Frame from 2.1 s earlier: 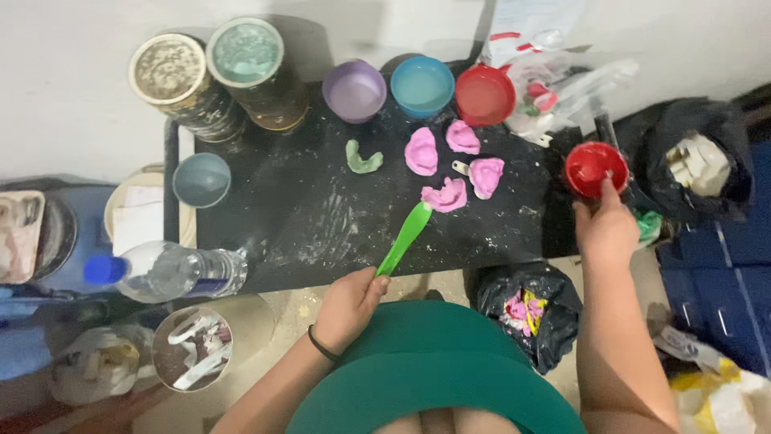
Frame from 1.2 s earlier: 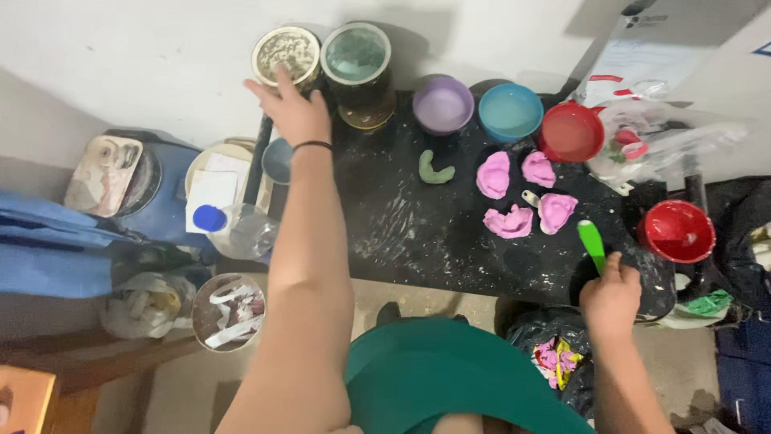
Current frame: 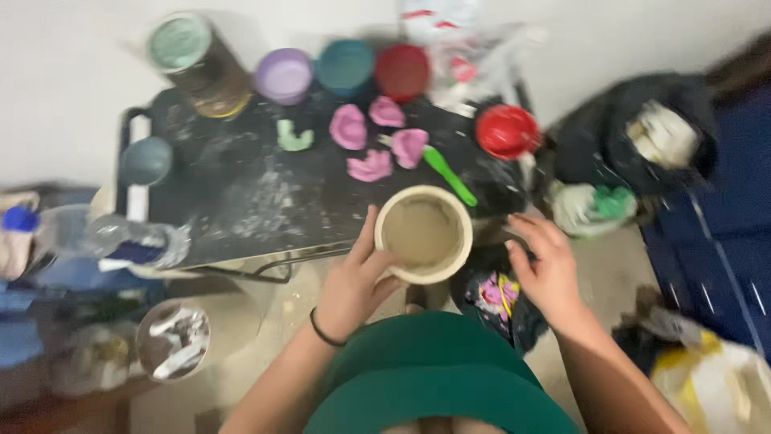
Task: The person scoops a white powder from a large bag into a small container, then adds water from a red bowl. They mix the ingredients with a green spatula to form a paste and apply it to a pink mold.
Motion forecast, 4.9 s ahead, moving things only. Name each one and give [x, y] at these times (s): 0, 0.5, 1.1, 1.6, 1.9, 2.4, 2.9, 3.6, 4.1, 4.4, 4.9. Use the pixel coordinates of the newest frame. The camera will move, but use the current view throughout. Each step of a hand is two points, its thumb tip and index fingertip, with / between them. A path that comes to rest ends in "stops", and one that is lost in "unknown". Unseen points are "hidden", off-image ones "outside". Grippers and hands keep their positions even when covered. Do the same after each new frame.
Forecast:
tall canister of cream powder: [423, 235] [510, 371] [723, 423] outside [751, 378] [757, 360] outside [761, 354] [767, 359] outside outside
white plastic scoop: hidden hidden hidden hidden hidden hidden hidden hidden [715, 404] outside outside
left hand: [401, 276]/[397, 264] [485, 408]/[484, 394] outside/[700, 429] [750, 409]/[762, 398] [730, 393]/[736, 383] [737, 374]/[744, 365] [736, 360]/[754, 354] [729, 364]/[742, 358] [729, 367]/[746, 362] [759, 377]/[768, 368] outside
right hand: [509, 242]/[509, 221] [635, 422]/[639, 402] outside [697, 404]/[696, 395] [705, 363]/[707, 368] [714, 382]/[707, 361] [730, 369]/[739, 373] [713, 385]/[720, 380] [724, 409]/[730, 403] outside outside

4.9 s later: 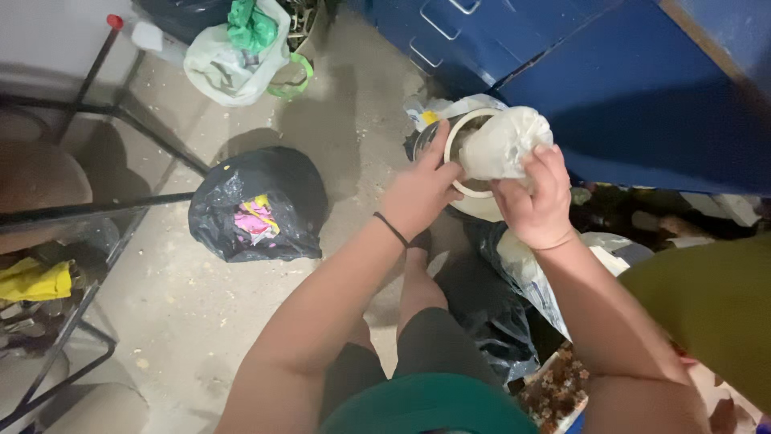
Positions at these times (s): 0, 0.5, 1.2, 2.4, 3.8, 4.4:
tall canister of cream powder: [460, 151] [470, 151] [426, 170] [419, 162] [484, 159] [492, 175]
white plastic scoop: [506, 143] [519, 136] hidden hidden [535, 157] [571, 141]
left hand: [459, 192]/[455, 173] [459, 194]/[453, 173] [402, 204]/[400, 192] [396, 194]/[395, 181] [483, 204]/[477, 183] [468, 209]/[455, 199]
right hand: [495, 174]/[502, 177] [511, 170]/[528, 178] [478, 134]/[478, 141] [457, 185]/[465, 166] [521, 188]/[528, 195] [546, 186]/[579, 191]

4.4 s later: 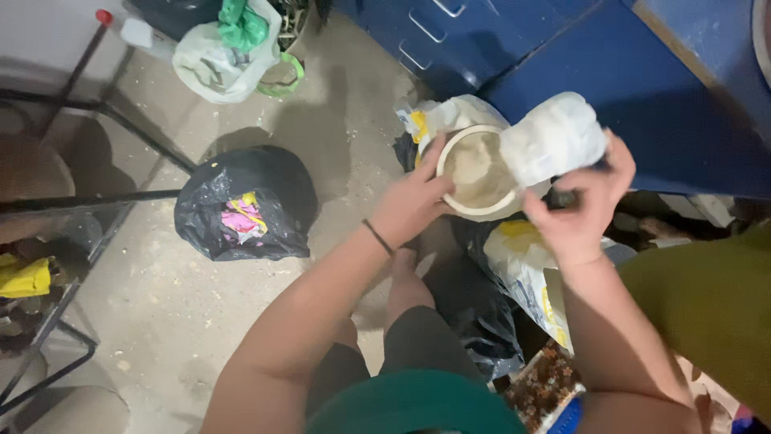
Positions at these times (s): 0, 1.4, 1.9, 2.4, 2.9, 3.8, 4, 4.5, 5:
tall canister of cream powder: [477, 172] [401, 182] [414, 166] [454, 148] [492, 162] [443, 178] [412, 175] [406, 180] [403, 172]
white plastic scoop: [552, 139] hidden [472, 180] [523, 151] [543, 161] [542, 141] [467, 164] [466, 178] [482, 175]
left hand: [454, 207]/[442, 196] [385, 211]/[382, 200] [395, 196]/[389, 187] [438, 179]/[436, 166] [474, 203]/[473, 183] [421, 210]/[414, 194] [397, 205]/[391, 193] [383, 208]/[383, 194] [383, 197]/[379, 188]
right hand: [529, 183]/[560, 188] [434, 175]/[447, 149] [483, 183]/[492, 174] [531, 166]/[561, 155] [525, 195]/[530, 199] [536, 166]/[568, 170] [476, 186]/[474, 169] [491, 166]/[483, 151] [459, 196]/[458, 182]

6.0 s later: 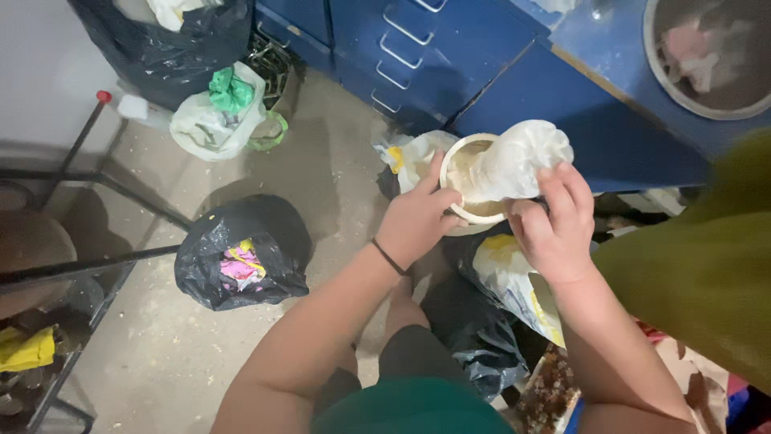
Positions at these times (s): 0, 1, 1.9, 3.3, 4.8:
tall canister of cream powder: [472, 181] [397, 231] outside outside outside
white plastic scoop: [516, 162] [472, 171] hidden hidden hidden
left hand: [466, 222]/[454, 204] [379, 273]/[372, 259] outside outside outside
right hand: [511, 197]/[519, 205] [476, 185]/[492, 179] [380, 242]/[384, 230] outside outside

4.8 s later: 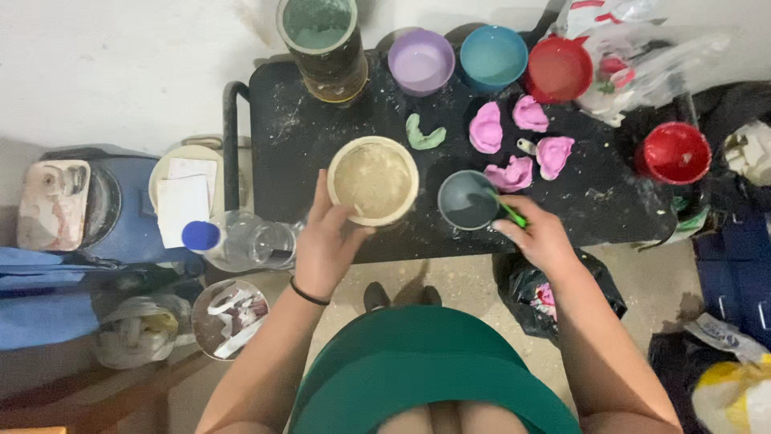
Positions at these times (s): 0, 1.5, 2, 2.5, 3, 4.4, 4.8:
green spatula: [508, 211] [529, 223] hidden hidden hidden [527, 213] [548, 214]
clear bottle with blue cap: [245, 241] [240, 261] outside outside outside hidden hidden
left hand: [369, 227]/[354, 217] [277, 260]/[196, 270] outside outside outside [386, 229]/[357, 206] [378, 218]/[347, 211]
right hand: [492, 222]/[498, 200] [457, 250]/[447, 250] [320, 294]/[309, 290] [205, 315]/[193, 312] [142, 410]/[134, 407] [551, 217]/[552, 201] [556, 229]/[567, 223]

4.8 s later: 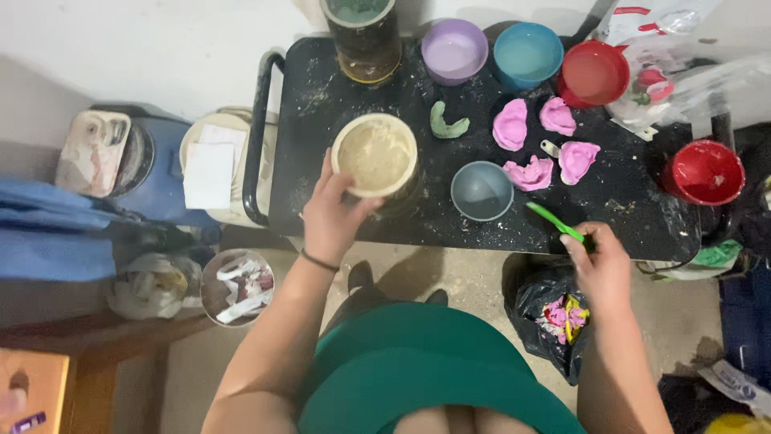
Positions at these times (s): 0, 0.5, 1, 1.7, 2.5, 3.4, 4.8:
green spatula: [558, 223] [486, 208] [483, 195] [472, 181] [455, 172] [500, 205] [462, 186]
tall canister of cream powder: [376, 160] [361, 155] [383, 162] [400, 171] [402, 166] [407, 164] [409, 169]
gray-blue bowl: [482, 192] [485, 192] [455, 197] stops
left hand: [383, 199]/[353, 189] [344, 195]/[325, 169] [354, 200]/[344, 166] [371, 210]/[363, 175] [384, 207]/[381, 173] [387, 200]/[382, 167] [393, 210]/[389, 176]
right hand: [564, 240]/[576, 235] [480, 234]/[489, 223] [483, 238]/[494, 227] [515, 196]/[514, 192] [477, 162]/[468, 167] [527, 210]/[527, 212] [499, 179]/[494, 184]

